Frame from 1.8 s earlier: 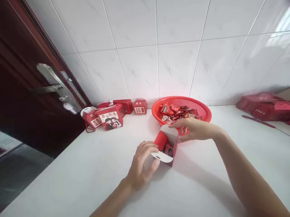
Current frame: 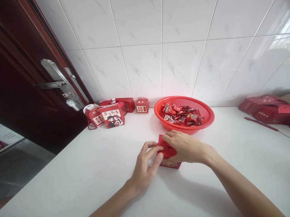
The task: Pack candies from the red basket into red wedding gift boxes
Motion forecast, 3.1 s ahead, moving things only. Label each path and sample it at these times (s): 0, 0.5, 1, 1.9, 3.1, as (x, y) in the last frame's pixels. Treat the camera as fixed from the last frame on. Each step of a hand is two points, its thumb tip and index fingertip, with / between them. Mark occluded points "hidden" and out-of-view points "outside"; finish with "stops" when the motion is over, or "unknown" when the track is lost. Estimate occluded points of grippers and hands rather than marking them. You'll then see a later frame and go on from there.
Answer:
red gift box with gold round emblem: (169, 154) (206, 157) (230, 144) (258, 129) (270, 128)
left hand: (161, 153)/(165, 149) (158, 157)/(164, 155) (159, 157)/(165, 158) (160, 157)/(165, 158) (140, 134)/(142, 134)
right hand: (168, 160)/(169, 150) (212, 161)/(211, 150) unknown

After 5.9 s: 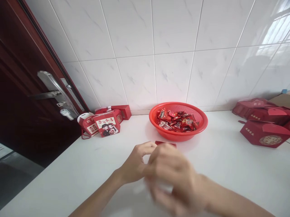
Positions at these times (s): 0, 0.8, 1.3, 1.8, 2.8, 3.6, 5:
red gift box with cream double-happiness panel: (165, 146) (168, 161) (175, 164) (180, 168) (176, 163) (175, 168) (176, 167)
left hand: (161, 160)/(165, 162) (164, 167)/(167, 175) (165, 171)/(172, 179) (177, 165)/(187, 171) (184, 172)/(178, 168) (169, 165)/(171, 146) (172, 158)/(173, 146)
right hand: (148, 184)/(141, 182) (171, 163)/(178, 166) (175, 163)/(177, 166) (179, 156)/(181, 163) (181, 157)/(183, 159) (174, 162)/(186, 158) (180, 161)/(180, 153)

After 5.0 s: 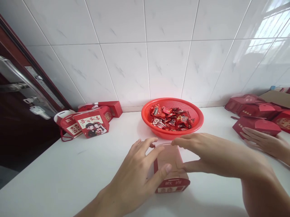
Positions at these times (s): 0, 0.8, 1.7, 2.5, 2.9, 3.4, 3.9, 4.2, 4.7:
left hand: (166, 164)/(167, 149) (149, 139)/(151, 145) (152, 141)/(153, 148) (153, 142)/(154, 148) (153, 141)/(154, 148) (153, 142)/(154, 147) (153, 142)/(154, 149) (154, 143)/(155, 149) (155, 144)/(156, 149)
right hand: (176, 167)/(176, 156) (176, 127)/(185, 130) (168, 122)/(164, 110) (165, 116)/(164, 115) (161, 118)/(161, 115) (162, 114)/(169, 116) (167, 122)/(172, 123) (166, 126)/(173, 127) (174, 132)/(169, 130)

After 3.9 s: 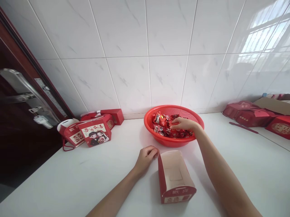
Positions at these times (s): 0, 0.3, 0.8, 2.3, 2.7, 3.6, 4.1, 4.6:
red candy packet with white heart label: hidden hidden hidden (164, 125) (164, 123) (161, 120) stops
left hand: (157, 150)/(158, 156) (157, 151)/(158, 157) (158, 152)/(160, 157) (162, 132)/(160, 124) (166, 130)/(161, 122) (161, 121)/(156, 125) (160, 120)/(156, 125) (160, 119)/(155, 120)
right hand: (169, 129)/(174, 129) (168, 133)/(175, 133) (176, 139)/(171, 137) (163, 122)/(162, 120) (163, 119)/(162, 119) (165, 114)/(165, 117) (166, 119)/(163, 110) (169, 116)/(166, 109)

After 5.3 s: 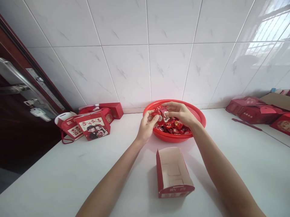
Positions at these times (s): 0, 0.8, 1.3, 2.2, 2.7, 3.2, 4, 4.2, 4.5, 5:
pink candy packet: hidden hidden hidden hidden hidden hidden hidden (171, 130) (174, 123) (172, 116)
right hand: (165, 114)/(161, 107) (163, 117)/(160, 109) (163, 118)/(159, 110) (167, 122)/(172, 126) (172, 116)/(171, 115) (169, 126)/(165, 123) (166, 134)/(172, 135) (169, 130)/(170, 131) (173, 119)/(174, 120) (172, 113)/(177, 115)

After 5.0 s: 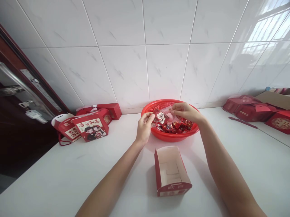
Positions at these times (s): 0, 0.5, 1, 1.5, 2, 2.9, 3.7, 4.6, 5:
pink candy packet: (170, 115) (170, 118) (170, 120) (171, 120) (169, 116) (167, 114) hidden (168, 120) (169, 127)
right hand: (170, 113)/(175, 115) (167, 115)/(171, 118) (168, 114)/(169, 118) (167, 114)/(169, 118) (168, 123)/(166, 120) (168, 121)/(170, 120) unknown

